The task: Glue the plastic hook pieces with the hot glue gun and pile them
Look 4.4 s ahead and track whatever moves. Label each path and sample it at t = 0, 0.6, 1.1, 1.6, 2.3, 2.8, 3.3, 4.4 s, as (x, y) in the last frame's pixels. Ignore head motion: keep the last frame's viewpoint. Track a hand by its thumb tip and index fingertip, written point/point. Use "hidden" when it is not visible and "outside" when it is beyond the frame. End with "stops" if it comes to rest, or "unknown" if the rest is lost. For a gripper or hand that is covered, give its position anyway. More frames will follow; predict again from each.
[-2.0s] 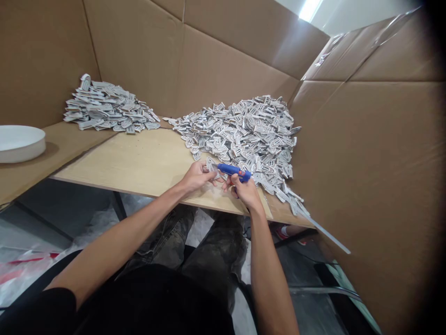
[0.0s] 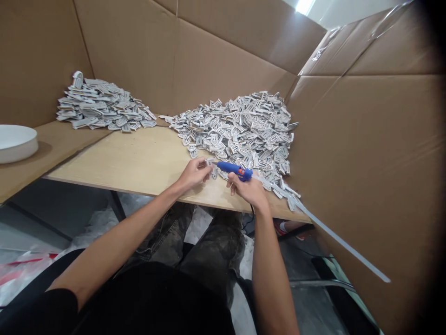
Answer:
blue hot glue gun with glue stick: (234, 170) (234, 170) (235, 170) (234, 170) (236, 165) (244, 165) (250, 165) (252, 167)
grey-white plastic hook piece: (213, 169) (213, 170) (212, 172) (212, 173) (212, 172) (179, 144) (147, 118) hidden
right hand: (226, 169)/(229, 185) (227, 169)/(230, 186) (227, 170)/(233, 187) (226, 171)/(234, 189) (223, 166)/(232, 174) unknown

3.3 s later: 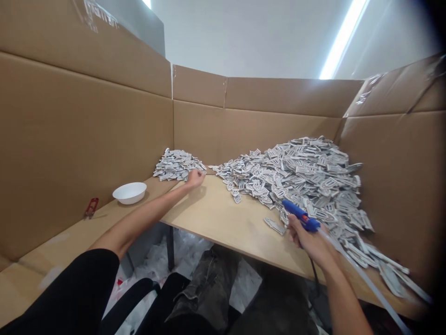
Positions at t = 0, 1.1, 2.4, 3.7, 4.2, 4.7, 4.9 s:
blue hot glue gun with glue stick: (300, 215) (304, 218) (314, 217) (292, 216) (300, 214) stops
grey-white plastic hook piece: hidden (258, 210) (273, 210) (277, 221) stops
left hand: (207, 175)/(206, 178) (260, 215)/(258, 215) (280, 210)/(270, 210) (284, 233)/(278, 227) (290, 224)/(285, 230) (289, 217)/(282, 228) (290, 217)/(283, 227)
right hand: (287, 211)/(289, 229) (286, 224)/(295, 225) (294, 217)/(299, 219) (289, 224)/(289, 222) (284, 216)/(293, 219) stops

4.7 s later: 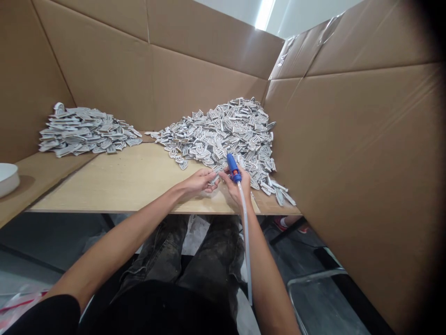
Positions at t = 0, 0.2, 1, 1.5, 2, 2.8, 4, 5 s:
blue hot glue gun with glue stick: (233, 167) (233, 167) (232, 169) (227, 170) (226, 171) (224, 170) (219, 171) (229, 172)
grey-white plastic hook piece: (216, 179) (216, 178) (217, 177) (208, 171) (208, 168) (208, 166) (207, 164) (208, 170)
left hand: (222, 172)/(218, 183) (223, 172)/(218, 182) (221, 177)/(220, 180) (212, 170)/(207, 167) (212, 177)/(211, 170) (212, 174)/(211, 169) (214, 171)/(209, 168) (212, 164)/(206, 167)
right hand: (219, 172)/(225, 171) (219, 172)/(224, 172) (218, 172)/(225, 174) (221, 168)/(217, 175) (221, 170)/(218, 182) (215, 171)/(218, 180) (210, 174)/(215, 177) (224, 172)/(225, 184)

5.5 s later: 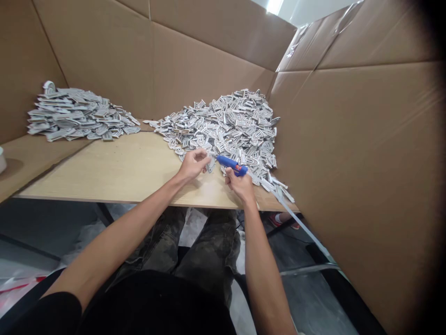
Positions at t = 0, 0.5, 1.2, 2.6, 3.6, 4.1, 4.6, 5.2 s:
blue hot glue gun with glue stick: (231, 165) (232, 165) (228, 165) (230, 162) (239, 164) hidden hidden (235, 156)
grey-white plastic hook piece: (210, 162) (210, 162) (210, 162) (100, 107) (73, 84) hidden hidden hidden
left hand: (214, 158)/(207, 160) (214, 158)/(207, 159) (213, 158)/(205, 159) (109, 113)/(105, 108) (76, 93)/(68, 83) (69, 83)/(70, 77) (76, 88)/(77, 84) (219, 156)/(217, 169)

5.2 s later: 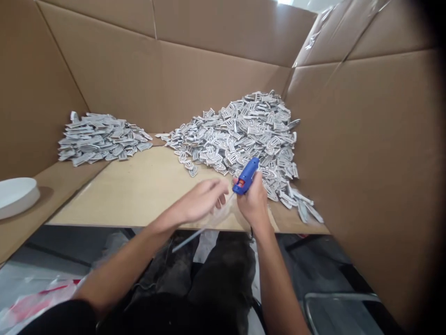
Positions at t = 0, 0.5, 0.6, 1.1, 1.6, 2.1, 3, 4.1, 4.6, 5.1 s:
blue hot glue gun with glue stick: (247, 175) (236, 182) (236, 184) (237, 183) (240, 186) (243, 188) (234, 185) (271, 177) (280, 177) (254, 178)
left hand: (227, 182)/(226, 195) (225, 226)/(222, 240) (225, 231)/(220, 245) (226, 236)/(218, 251) (224, 237)/(212, 254) (220, 238)/(216, 260) (217, 229)/(227, 243) (189, 176)/(183, 170) (186, 177)/(182, 173) (219, 183)/(214, 181)
right hand: (235, 181)/(245, 180) (224, 189)/(234, 186) (225, 190)/(234, 188) (221, 191)/(230, 185) (220, 193)/(230, 187) (217, 193)/(234, 188) (212, 191)/(219, 186) (276, 174)/(257, 185) (280, 171)/(266, 183) (233, 183)/(241, 183)

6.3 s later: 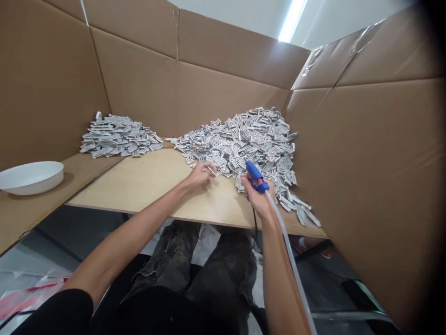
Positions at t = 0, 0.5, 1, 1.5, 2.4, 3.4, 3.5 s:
blue hot glue gun with glue stick: (256, 177) (246, 178) (237, 179) stops
grey-white plastic hook piece: (211, 171) (226, 183) (227, 184) (218, 177) (217, 173) stops
left hand: (214, 175)/(215, 172) (231, 188)/(230, 176) (226, 195)/(233, 190) (223, 172)/(218, 175) (220, 179)/(221, 176) (224, 180)/(222, 170) (225, 179)/(222, 171)
right hand: (242, 177)/(241, 177) (235, 179)/(236, 180) (232, 184)/(233, 186) (230, 179)/(230, 185) (234, 179)/(228, 189) (234, 179)/(231, 193) (233, 179)/(232, 197)

